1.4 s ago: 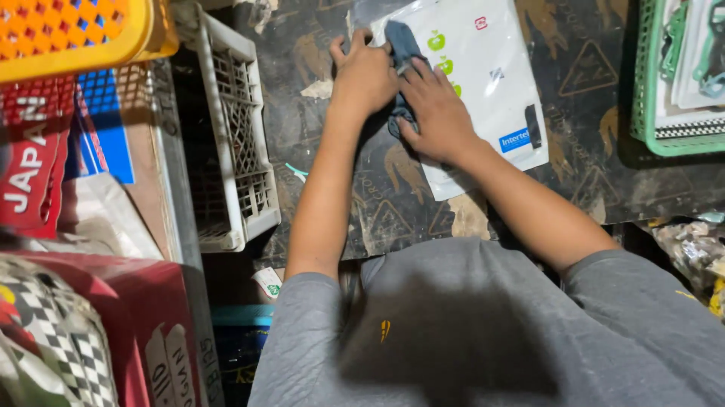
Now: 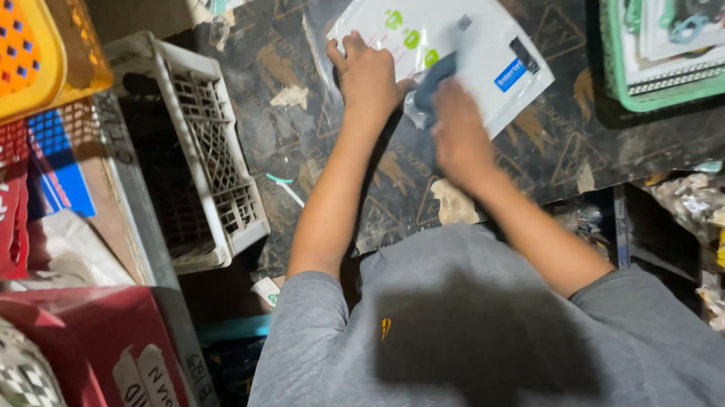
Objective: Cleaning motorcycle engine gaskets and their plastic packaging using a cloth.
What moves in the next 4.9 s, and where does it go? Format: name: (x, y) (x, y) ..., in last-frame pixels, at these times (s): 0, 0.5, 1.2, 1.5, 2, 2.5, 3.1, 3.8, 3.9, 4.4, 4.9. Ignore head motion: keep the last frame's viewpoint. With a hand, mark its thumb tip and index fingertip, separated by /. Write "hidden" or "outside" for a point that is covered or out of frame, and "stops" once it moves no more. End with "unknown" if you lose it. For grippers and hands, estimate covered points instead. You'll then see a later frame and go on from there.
blue-grey cloth: (437, 84) (431, 81) (505, 38) (516, 57) (479, 63) (488, 120) (398, 116) (513, 98) (520, 104) (433, 115) (479, 83)
white plastic gasket package with green apple logos: (444, 51) (441, 52) (440, 56) (439, 56) (440, 52) (419, 85) (438, 71) (432, 93) (420, 94) (433, 93) (446, 104)
left hand: (410, 82)/(377, 65) (404, 82)/(379, 30) (409, 83)/(379, 30) (411, 84)/(380, 31) (410, 80)/(380, 25) (390, 101)/(380, 46) (381, 90)/(385, 88) (434, 111)/(413, 68) (464, 121)/(438, 61) (410, 142)/(377, 91) (399, 151)/(386, 96)
right hand: (437, 127)/(437, 91) (433, 129)/(440, 86) (493, 79)/(510, 42) (505, 85)/(535, 55) (457, 111)/(474, 67) (495, 103)/(500, 78) (428, 154)/(406, 135) (510, 94)/(508, 65) (515, 101)/(514, 96) (438, 121)/(446, 75) (486, 98)/(477, 64)

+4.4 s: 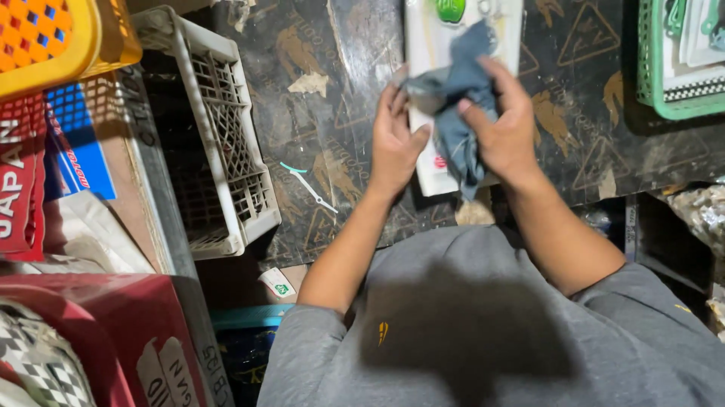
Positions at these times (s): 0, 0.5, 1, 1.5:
blue-grey cloth: (460, 102) (507, 74) (425, 40) (438, 60)
white plastic gasket package with green apple logos: (462, 79) (470, 94) (496, 72) (495, 72)
left hand: (433, 128)/(403, 73) (417, 140)/(409, 80) (433, 135)/(415, 69) (435, 112)/(413, 74)
right hand: (464, 109)/(477, 61) (513, 90)/(507, 55) (432, 71)/(425, 28) (432, 55)/(416, 15)

